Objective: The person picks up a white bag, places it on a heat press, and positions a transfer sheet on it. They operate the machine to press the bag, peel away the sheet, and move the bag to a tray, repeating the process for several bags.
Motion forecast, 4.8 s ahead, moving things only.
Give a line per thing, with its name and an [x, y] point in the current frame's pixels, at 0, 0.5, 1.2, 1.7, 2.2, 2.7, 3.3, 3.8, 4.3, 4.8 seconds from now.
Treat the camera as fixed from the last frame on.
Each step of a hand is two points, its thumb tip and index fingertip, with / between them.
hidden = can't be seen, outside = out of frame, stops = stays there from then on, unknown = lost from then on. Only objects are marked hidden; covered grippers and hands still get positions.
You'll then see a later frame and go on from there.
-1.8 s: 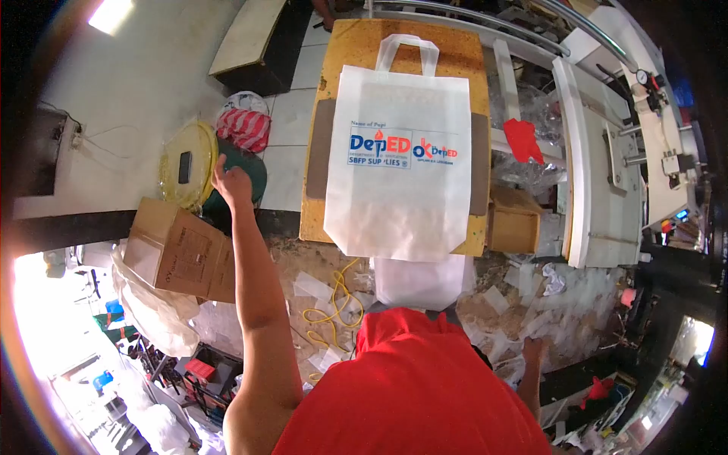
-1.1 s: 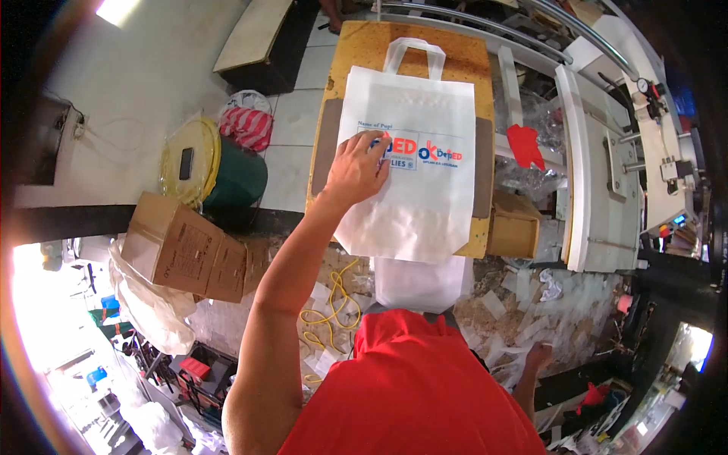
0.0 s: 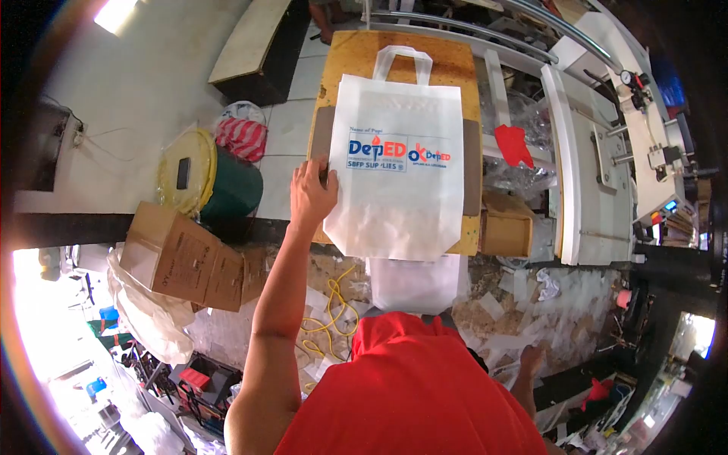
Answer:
white printed tote bag: [396, 166] [396, 166] [396, 166] [396, 166] [396, 166] [397, 168] [410, 391] outside outside outside
left hand: [332, 172]/[326, 155] [378, 151]/[377, 129] [387, 151]/[392, 135] [381, 139]/[386, 120] [326, 175]/[314, 158] [336, 206]/[322, 190] [400, 415]/[396, 408] outside outside outside
right hand: [529, 344]/[530, 349] [568, 293]/[570, 295] [536, 336]/[535, 341] [530, 337]/[530, 341] [523, 337]/[524, 339] [527, 299]/[530, 299] [451, 386]/[437, 382] outside outside outside

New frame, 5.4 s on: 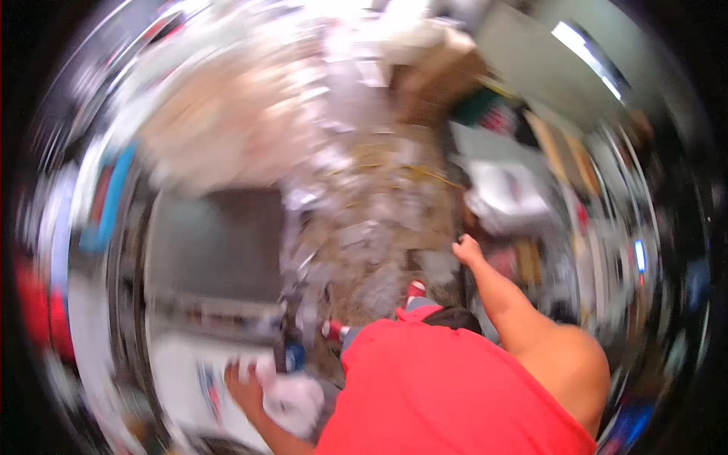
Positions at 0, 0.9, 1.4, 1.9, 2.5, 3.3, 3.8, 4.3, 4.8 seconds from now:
white printed tote bag: [508, 193] [508, 193] [508, 193] [507, 147] [567, 129] [562, 158] stops
left hand: [249, 365]/[232, 360] [428, 220]/[419, 217] [442, 125]/[438, 124] [483, 144]/[488, 143] [548, 108]/[548, 108] [562, 132]/[562, 131] [555, 121]/[555, 120] [518, 110]/[518, 110] [571, 156]/[575, 159]
right hand: [454, 241]/[461, 236] [536, 230]/[534, 237] [539, 213]/[541, 219] [523, 130]/[525, 127] [604, 140]/[607, 141] [585, 177]/[587, 181] [593, 181]/[596, 185] [617, 267]/[619, 274] [607, 269]/[611, 276]

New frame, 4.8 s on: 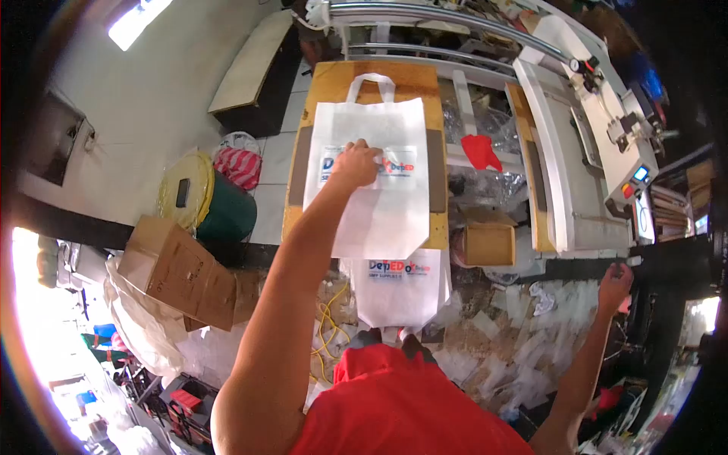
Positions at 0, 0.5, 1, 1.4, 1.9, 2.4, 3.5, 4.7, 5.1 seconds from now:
heat press head with control box: [582, 146] [582, 146] [582, 146] [581, 140] [550, 129] [445, 122] [324, 119] stops
clear transfer sheet: hidden hidden hidden hidden hidden [573, 187] [573, 187] [600, 188] [604, 257]
left hand: [374, 164]/[379, 150] [378, 184]/[377, 160] [382, 187]/[379, 160] [283, 280]/[282, 275] [307, 344]/[306, 343] [312, 326]/[311, 328] [414, 337]/[409, 335] [538, 249]/[529, 251] [555, 229]/[543, 231]
right hand: [614, 263]/[622, 262] [611, 228]/[623, 222] [613, 218]/[625, 210] [611, 205]/[617, 201] [578, 204]/[585, 208] [415, 184]/[432, 192] [571, 214]/[578, 204] [623, 196]/[619, 200] [605, 283]/[604, 287]

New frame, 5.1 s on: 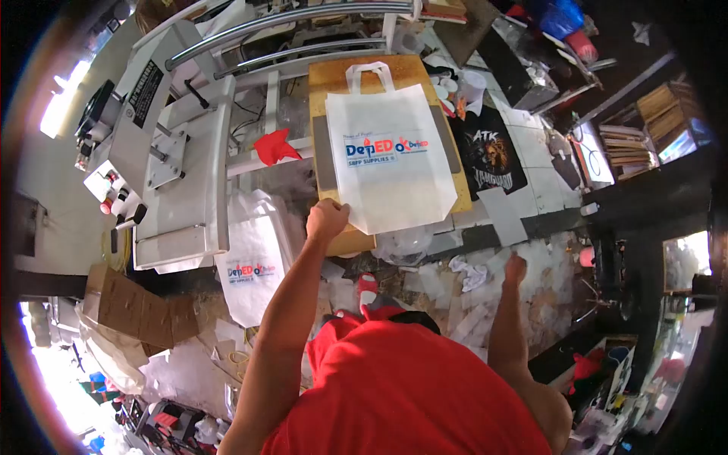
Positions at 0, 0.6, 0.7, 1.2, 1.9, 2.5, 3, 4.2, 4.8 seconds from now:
white printed tote bag: [389, 157] [381, 151] [377, 157] [435, 298] outside outside outside outside outside
left hand: [347, 204]/[337, 210] [339, 334]/[336, 337] [345, 341]/[347, 344] [402, 362]/[392, 347] outside outside outside outside outside
right hand: [507, 249]/[507, 254] [435, 177]/[440, 176] [431, 185]/[430, 184] [490, 309]/[470, 294] outside outside outside outside [392, 406]/[386, 397]

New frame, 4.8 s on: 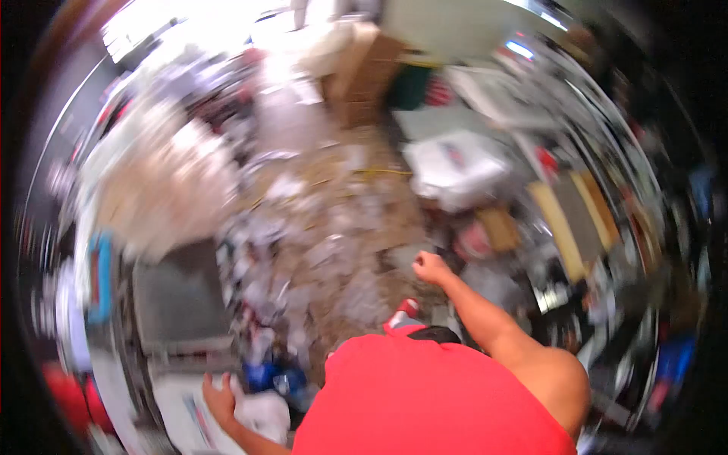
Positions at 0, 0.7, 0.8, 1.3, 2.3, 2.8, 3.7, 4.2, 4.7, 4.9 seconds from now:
white printed tote bag: [455, 162] [455, 162] [455, 162] [455, 162] [541, 159] [599, 190] [578, 223] stops
left hand: [229, 371]/[209, 368] [400, 233]/[388, 227] [391, 231]/[380, 227] [360, 187]/[350, 192] [495, 157]/[487, 143] [579, 155]/[581, 158] [572, 188]/[571, 181] [556, 183]/[555, 179] [441, 173]/[434, 174] [409, 186]/[401, 189]
right hand: [414, 263]/[418, 258] [497, 254]/[498, 258] [494, 235]/[495, 238] [492, 165]/[498, 173] [566, 162]/[565, 162] [637, 230]/[639, 228] [603, 243]/[606, 247] [606, 249]/[609, 250] [565, 136]/[566, 135] [524, 77]/[525, 77]

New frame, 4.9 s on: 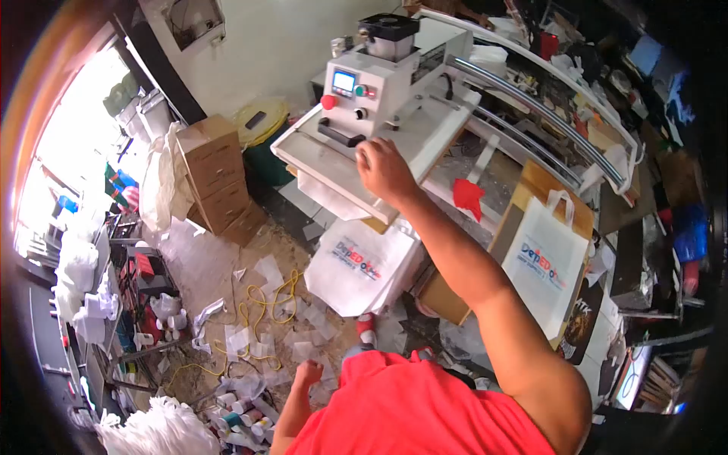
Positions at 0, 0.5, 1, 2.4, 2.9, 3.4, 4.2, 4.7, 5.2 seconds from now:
white printed tote bag: [544, 267] [544, 267] [548, 278] [528, 265] [528, 265] [528, 265] hidden hidden hidden
heat press head with control box: [375, 119] [375, 119] [375, 119] [374, 120] [409, 134] [510, 214] [569, 235] [557, 218] [557, 218]
left hand: [322, 361]/[318, 363] [414, 302]/[404, 308] [503, 289]/[489, 293] [290, 328]/[298, 333] [290, 354]/[296, 358] [299, 314]/[299, 316] [301, 268]/[299, 271] [302, 160]/[304, 152] [306, 161]/[310, 154]
right hand: [364, 155]/[366, 151] [534, 304]/[534, 307] [558, 326]/[555, 331] [308, 127]/[323, 125] [352, 143]/[368, 147] [480, 212]/[492, 227] [557, 268]/[563, 279] [380, 183]/[387, 177] [329, 142]/[333, 139]

